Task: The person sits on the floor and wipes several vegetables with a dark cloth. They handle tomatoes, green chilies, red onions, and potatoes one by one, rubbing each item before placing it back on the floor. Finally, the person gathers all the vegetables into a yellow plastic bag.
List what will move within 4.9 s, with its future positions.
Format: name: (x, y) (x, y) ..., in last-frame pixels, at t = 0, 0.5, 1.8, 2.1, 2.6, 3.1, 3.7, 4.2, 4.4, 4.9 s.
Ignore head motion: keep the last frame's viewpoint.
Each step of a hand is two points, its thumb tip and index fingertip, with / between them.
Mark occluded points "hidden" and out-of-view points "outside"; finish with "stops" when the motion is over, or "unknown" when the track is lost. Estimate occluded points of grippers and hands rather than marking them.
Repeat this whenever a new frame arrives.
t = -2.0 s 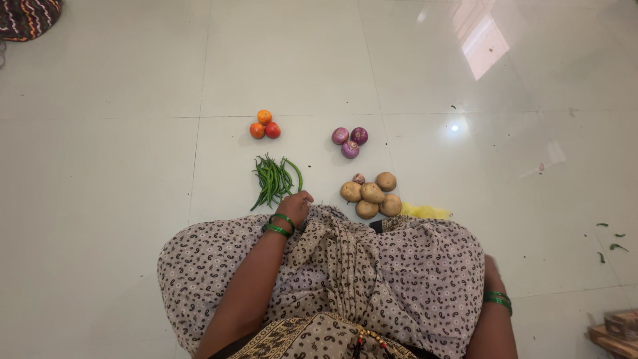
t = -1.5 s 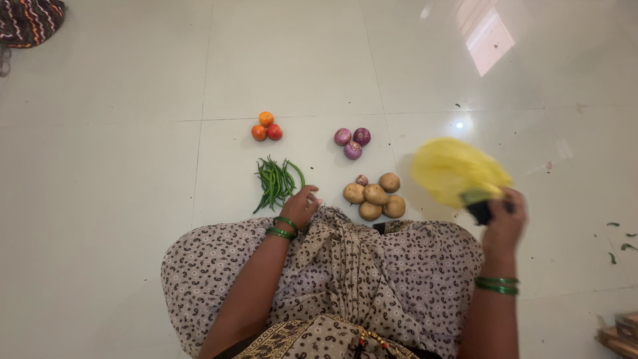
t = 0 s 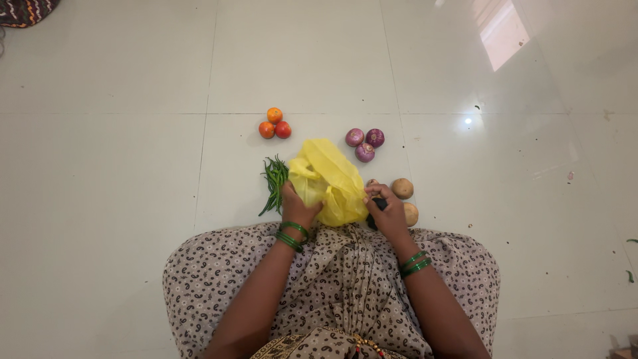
yellow plastic bag: (329, 182) (338, 178) (325, 172) (323, 168) (278, 181) (330, 138) (353, 187) (343, 182) (334, 188) (329, 190)
dark cloth: (377, 207) (451, 198) (471, 225) stops
brown potato: (387, 201) (387, 201) (362, 210) (303, 175) hidden hidden hidden hidden hidden hidden
brown potato: (402, 188) (402, 188) (402, 188) (402, 188) (401, 187) (400, 185) (432, 168) (320, 199) (322, 212) (322, 212)
brown potato: hidden hidden (391, 199) (391, 199) (387, 199) (384, 198) (419, 176) (328, 190) stops
brown potato: (370, 202) (370, 202) (370, 202) (370, 202) (370, 202) (370, 202) (370, 202) (370, 202) (375, 197) (384, 186)
left hand: (322, 200)/(292, 177) (300, 200)/(303, 177) (337, 193)/(336, 174) (288, 177)/(272, 155) (262, 153)/(233, 117) (309, 142)/(280, 96) (325, 188)/(311, 154) (310, 197)/(305, 163) (286, 193)/(296, 161) (290, 194)/(284, 157)
right hand: (365, 200)/(366, 191) (447, 191)/(461, 180) (368, 194)/(352, 194) (320, 189)/(317, 175) (376, 187)/(383, 166) (382, 213)/(384, 190) (432, 170)/(426, 157) (320, 209)/(322, 187) (338, 192)/(340, 169) (359, 208)/(363, 183)

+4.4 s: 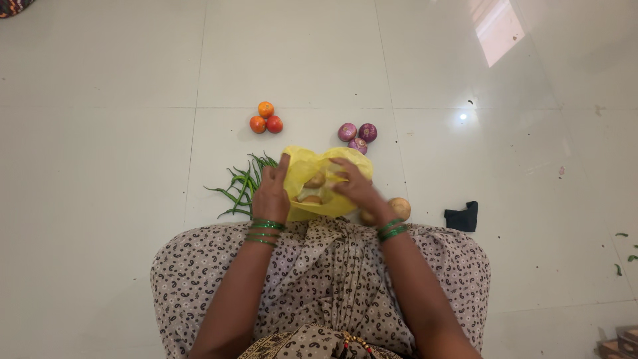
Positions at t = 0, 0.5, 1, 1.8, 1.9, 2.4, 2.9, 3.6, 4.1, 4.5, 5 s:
brown potato: (366, 190) (375, 180) (382, 172) (306, 182) (306, 182) (306, 182) (306, 182) hidden hidden hidden hidden
brown potato: (369, 216) (369, 216) (369, 216) (369, 216) (369, 216) (368, 214) (313, 195) (293, 185) (293, 185) (293, 185) hidden
brown potato: (399, 208) (399, 208) (399, 208) (399, 208) (397, 209) (388, 213) (325, 188) (307, 180) (307, 180) (307, 180) hidden
light purple onion: (347, 132) (347, 132) (347, 132) (347, 132) (347, 132) (347, 132) (347, 132) (347, 132) (347, 132) (347, 132) (331, 130)
dark purple onion: (367, 133) (367, 133) (367, 133) (367, 133) (367, 133) (367, 133) (367, 133) (370, 133) (376, 136) (333, 157) hidden
purple onion: (358, 147) (358, 147) (358, 147) (358, 147) (358, 147) (358, 147) (358, 147) hidden hidden (350, 164) hidden
left hand: (276, 188)/(285, 155) (280, 189)/(273, 151) (282, 190)/(272, 151) (287, 187)/(269, 150) (286, 187)/(270, 149) (288, 189)/(273, 151) (288, 189)/(277, 151) (286, 189)/(277, 152) (285, 188)/(276, 151) (290, 184)/(274, 149) (291, 188)/(284, 152)
right hand: (329, 186)/(330, 163) (350, 203)/(354, 177) (369, 177)/(391, 167) (371, 202)/(386, 179) (369, 220)/(386, 192) (361, 223)/(373, 205) (328, 188)/(326, 180) (343, 148)/(354, 132) (353, 151)/(363, 138) (342, 157)/(327, 150) (331, 129)/(329, 113)

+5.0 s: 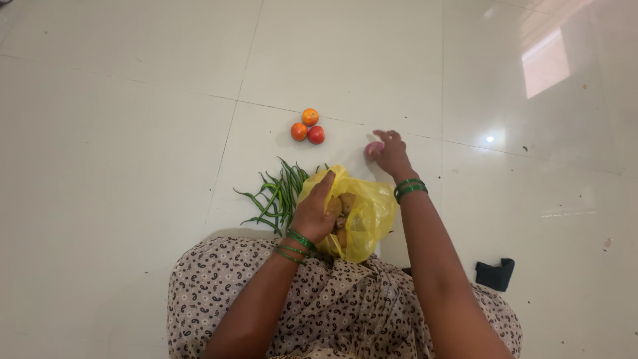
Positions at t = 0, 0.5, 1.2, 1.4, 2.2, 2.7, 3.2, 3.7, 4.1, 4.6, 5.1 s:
yellow plastic bag: (355, 213) (354, 210) (339, 206) (340, 206) (351, 206) (427, 218) (408, 223) (398, 227) (402, 228) (395, 227) (423, 233)
bunch of green chilies: (279, 196) (279, 196) (279, 196) (279, 196) (279, 196) (279, 196) (279, 196) (247, 206) (266, 205) (470, 224) outside
light purple onion: (374, 151) (366, 171) hidden hidden hidden hidden hidden hidden hidden hidden hidden
yellow-orange tomato: (310, 117) (310, 117) (306, 110) (313, 114) (348, 194) hidden hidden hidden hidden hidden hidden
red tomato: (316, 135) (316, 135) hidden hidden (336, 212) (415, 232) stops
left hand: (329, 211)/(330, 172) (331, 204)/(319, 166) (338, 244)/(345, 205) (335, 243)/(343, 206) (335, 212)/(328, 172) (369, 241)/(381, 205) (370, 264)/(384, 238) (384, 254)/(403, 229) (384, 256)/(403, 234) (359, 245)/(362, 240) (404, 253)/(402, 231)
right hand: (374, 150)/(376, 132) (366, 184)/(354, 164) (291, 140)/(294, 116) (299, 139)/(303, 124) (341, 211)/(349, 187) (443, 214)/(465, 205) (301, 177)/(335, 155) (244, 224)/(240, 191) (281, 203)/(273, 191) (438, 192)/(452, 170) (404, 246)/(396, 245)

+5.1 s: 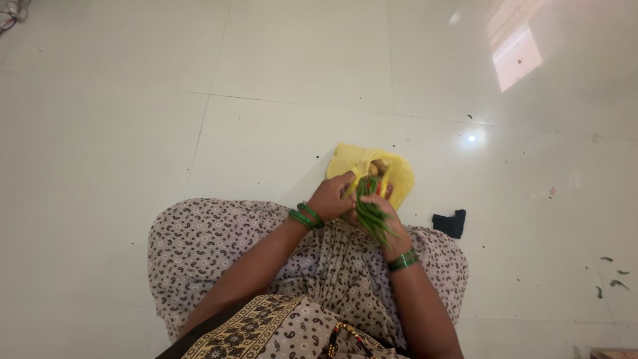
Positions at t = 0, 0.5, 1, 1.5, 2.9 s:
yellow plastic bag: (371, 177) (376, 184) (410, 169) (410, 176) (403, 171)
bunch of green chilies: (372, 207) (438, 153) stops
left hand: (356, 195)/(351, 175) (360, 180)/(361, 161) (374, 157)/(380, 140) (377, 175)/(382, 164) (377, 193)/(366, 164)
right hand: (359, 194)/(354, 196) (399, 160)/(397, 162) (437, 166)/(442, 164) (458, 205)/(467, 202) (380, 188)/(374, 183)

